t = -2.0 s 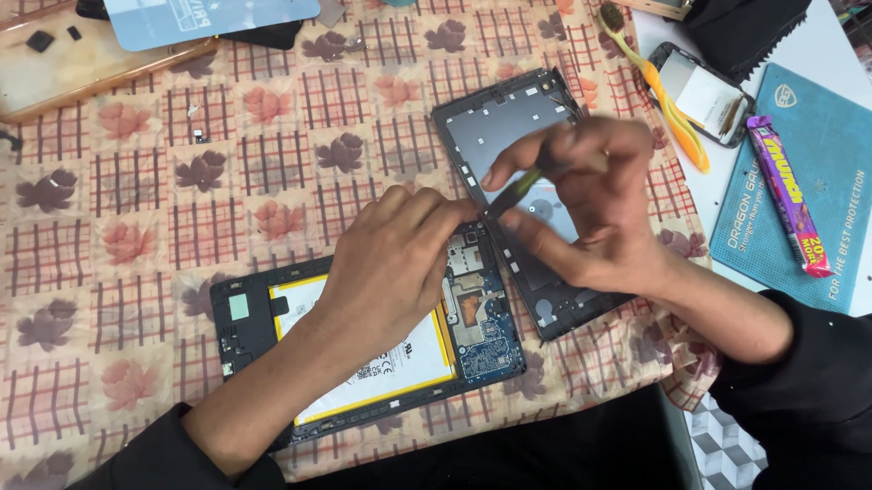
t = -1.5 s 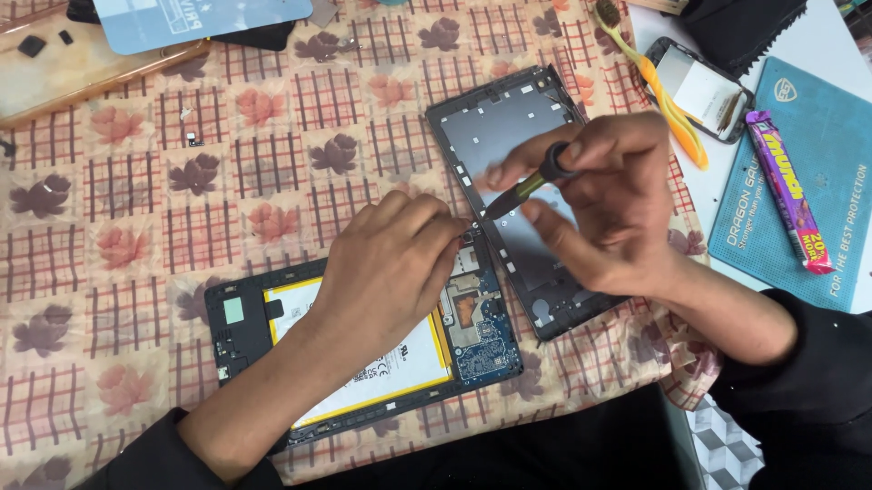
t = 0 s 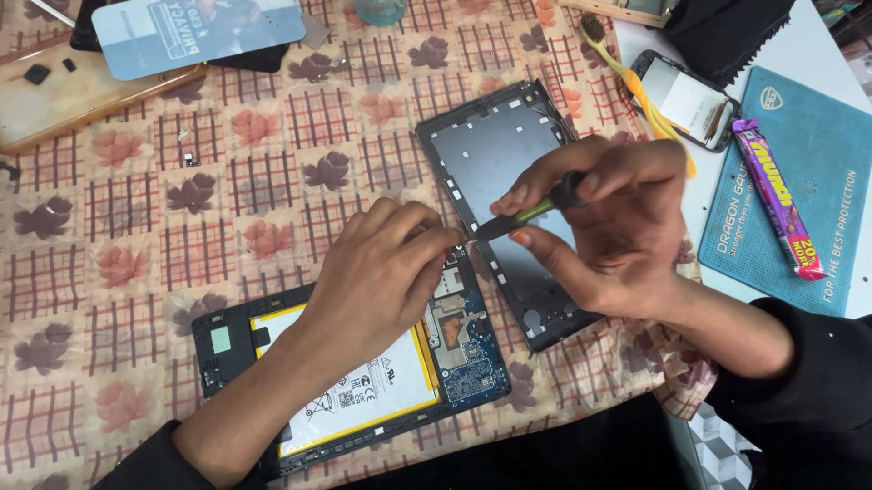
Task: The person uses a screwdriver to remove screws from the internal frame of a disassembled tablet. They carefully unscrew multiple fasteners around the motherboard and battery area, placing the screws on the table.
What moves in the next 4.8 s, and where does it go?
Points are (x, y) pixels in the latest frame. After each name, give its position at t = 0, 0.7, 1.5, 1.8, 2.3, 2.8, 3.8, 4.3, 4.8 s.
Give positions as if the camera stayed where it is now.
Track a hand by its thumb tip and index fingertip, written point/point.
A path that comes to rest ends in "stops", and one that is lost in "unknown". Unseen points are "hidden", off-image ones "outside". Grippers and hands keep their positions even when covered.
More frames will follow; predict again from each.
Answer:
black and green screwdriver: (529, 214) (513, 203) (505, 213) (540, 158) (473, 340) (473, 350) (474, 364) (474, 362) (470, 358)
left hand: (440, 262)/(449, 244) (450, 265)/(442, 255) (433, 254)/(428, 242) (449, 272)/(451, 240) (453, 274)/(455, 240) (457, 271)/(456, 238) (448, 353)/(474, 222) (451, 354)/(478, 230) (452, 356)/(483, 233)
right hand: (526, 235)/(595, 182) (523, 223)/(517, 172) (491, 239)/(488, 224) (553, 203)/(502, 180) (487, 384)/(498, 313) (479, 389)/(488, 336) (495, 380)/(515, 347) (499, 376)/(503, 356) (485, 391)/(505, 343)

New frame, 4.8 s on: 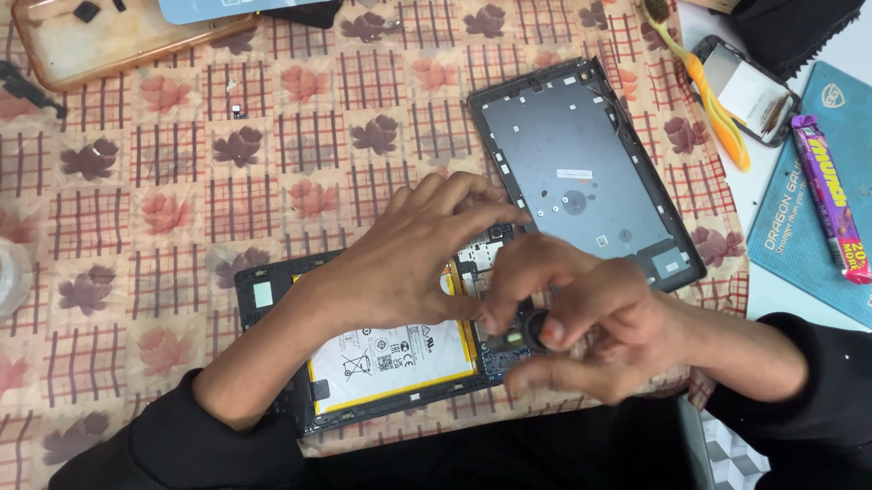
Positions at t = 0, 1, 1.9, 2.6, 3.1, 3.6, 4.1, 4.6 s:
black and green screwdriver: (515, 338) (539, 320) (550, 189) (579, 129) (550, 174) (539, 183) (538, 180) (585, 162)
left hand: (482, 336)/(523, 214) (479, 366)/(478, 336) (513, 264)/(500, 252) (475, 233)/(487, 213) (458, 235)/(469, 230) (448, 240)/(451, 242) (448, 239)/(455, 231) (483, 257)/(493, 232)
right hand: (524, 372)/(558, 325) (557, 337)/(594, 306) (527, 257)/(524, 231) (582, 169)/(553, 154) (559, 219)/(520, 213) (556, 226)/(517, 224) (538, 231)/(518, 229) (577, 192)/(591, 139)

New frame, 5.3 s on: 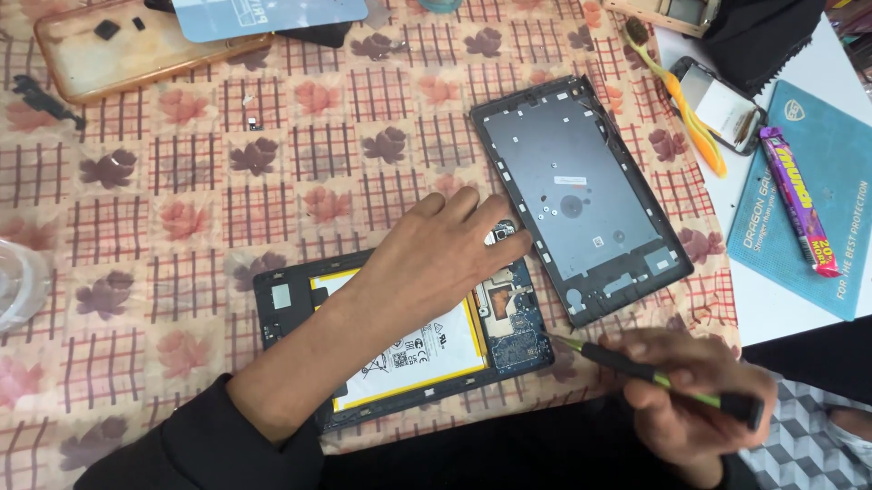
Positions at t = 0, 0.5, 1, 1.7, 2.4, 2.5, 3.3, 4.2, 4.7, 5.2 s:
black and green screwdriver: (651, 374) (562, 447) (557, 440) (529, 436) (549, 432) (538, 439) (542, 429) (536, 439) (531, 441) (549, 429)
left hand: (471, 251)/(518, 230) (475, 247)/(519, 236) (471, 245)/(518, 234) (473, 250)/(510, 229) (468, 254)/(512, 230) (466, 252)/(513, 229) (506, 274)/(510, 234) (518, 328)/(503, 233) (503, 383)/(509, 226) (511, 362)/(504, 232)
right hand: (646, 391)/(688, 368) (590, 471)/(596, 451) (545, 469)/(563, 456) (528, 464)/(542, 455) (539, 469)/(560, 448) (540, 459)/(554, 456) (531, 460)/(552, 438) (540, 463)/(546, 456) (540, 466)/(542, 463) (535, 454)/(558, 431)

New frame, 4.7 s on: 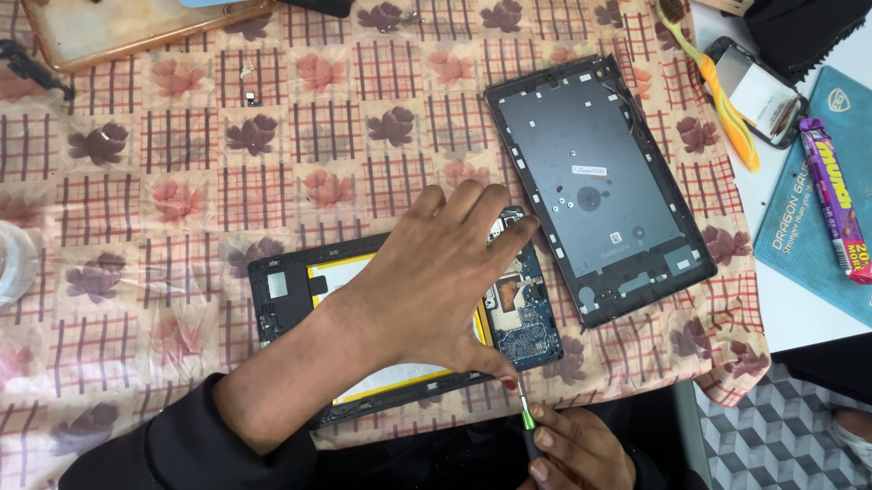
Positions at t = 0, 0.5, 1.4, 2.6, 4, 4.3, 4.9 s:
black and green screwdriver: (531, 438) (551, 429) (639, 433) (645, 414) (623, 400) (608, 405) (603, 405)
opened tablet with exposed battery and motherboard: (407, 316) (407, 316) (405, 332) (412, 334) stops
left hand: (506, 383)/(520, 219) (515, 362)/(514, 225) (472, 265)/(512, 253) (497, 257)/(528, 238) (541, 324)/(522, 251) stops
right hand: (539, 463)/(542, 462) (535, 453)/(560, 432) (635, 436)/(677, 429) (652, 427)/(680, 401) (638, 408)/(664, 386) (623, 409)/(646, 380) (617, 410)/(637, 375)

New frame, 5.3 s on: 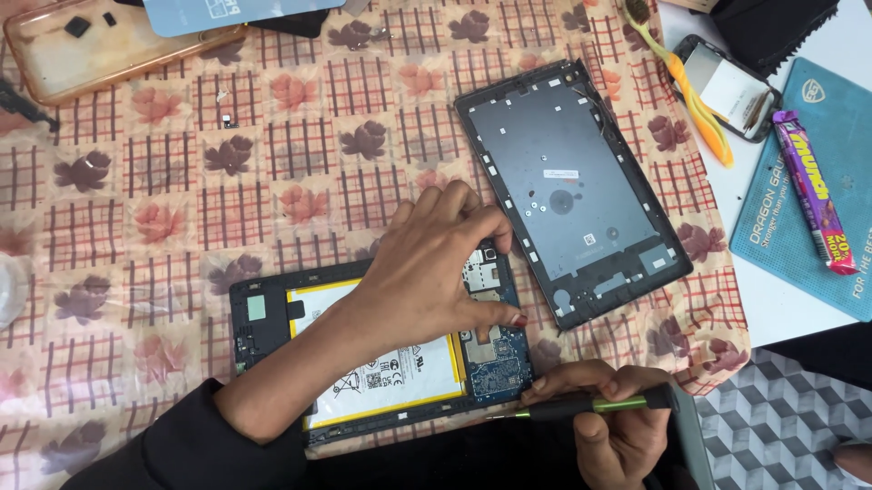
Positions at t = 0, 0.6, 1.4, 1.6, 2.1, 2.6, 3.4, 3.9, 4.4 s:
black and green screwdriver: (579, 406) (584, 407) (580, 407) (580, 406) (580, 405) (579, 406) (580, 409) (579, 410) (580, 451)
left hand: (512, 332)/(492, 259) (453, 312)/(476, 255) (457, 339)/(480, 243) (458, 340)/(482, 249) (456, 344)/(489, 257) (455, 359)/(510, 260) (458, 361)/(511, 250) (443, 332)/(498, 242) (442, 336)/(494, 248)
right hand: (590, 414)/(610, 379) (594, 412)/(619, 379) (590, 418)/(614, 378) (591, 413)/(614, 376) (590, 413)/(613, 373) (589, 417)/(613, 379) (586, 423)/(611, 382) (585, 424)/(609, 384) (591, 460)/(621, 446)

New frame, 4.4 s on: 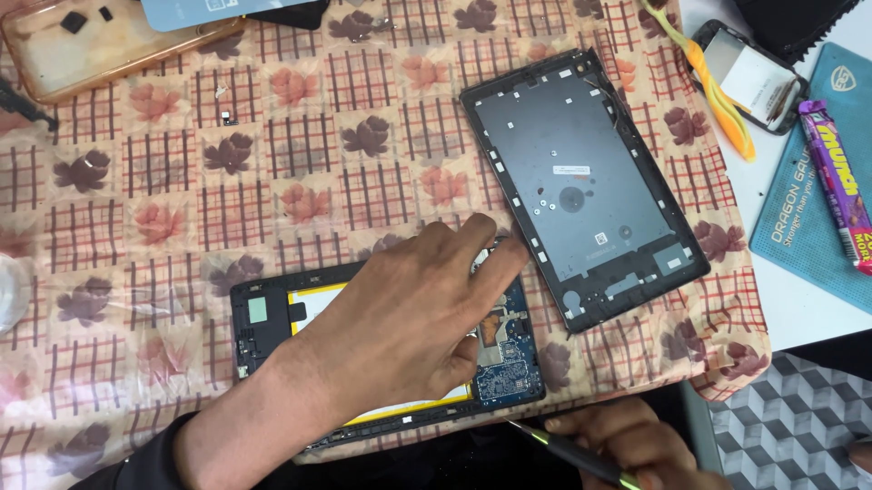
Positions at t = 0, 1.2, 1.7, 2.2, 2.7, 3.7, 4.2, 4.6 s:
black and green screwdriver: (589, 460) (558, 364) (524, 374) (518, 383) (633, 378) (559, 294) (553, 301) (528, 300)
opened tablet with exposed battery and motherboard: (390, 347) (390, 347) (390, 347) (390, 347) (398, 356) (389, 383) stops
left hand: (447, 341)/(502, 250) (447, 340)/(499, 246) (443, 337)/(494, 251) (448, 340)/(496, 250) (466, 343)/(495, 256) (475, 320)/(492, 269) (477, 324)/(487, 282) (476, 314)/(486, 277)
right hand: (600, 470)/(632, 456) (575, 368)/(585, 372) (535, 401)/(544, 398) (521, 406)/(526, 404) (643, 408)/(668, 392) (570, 305)/(582, 265) (548, 322)/(579, 279) (538, 324)/(583, 287)

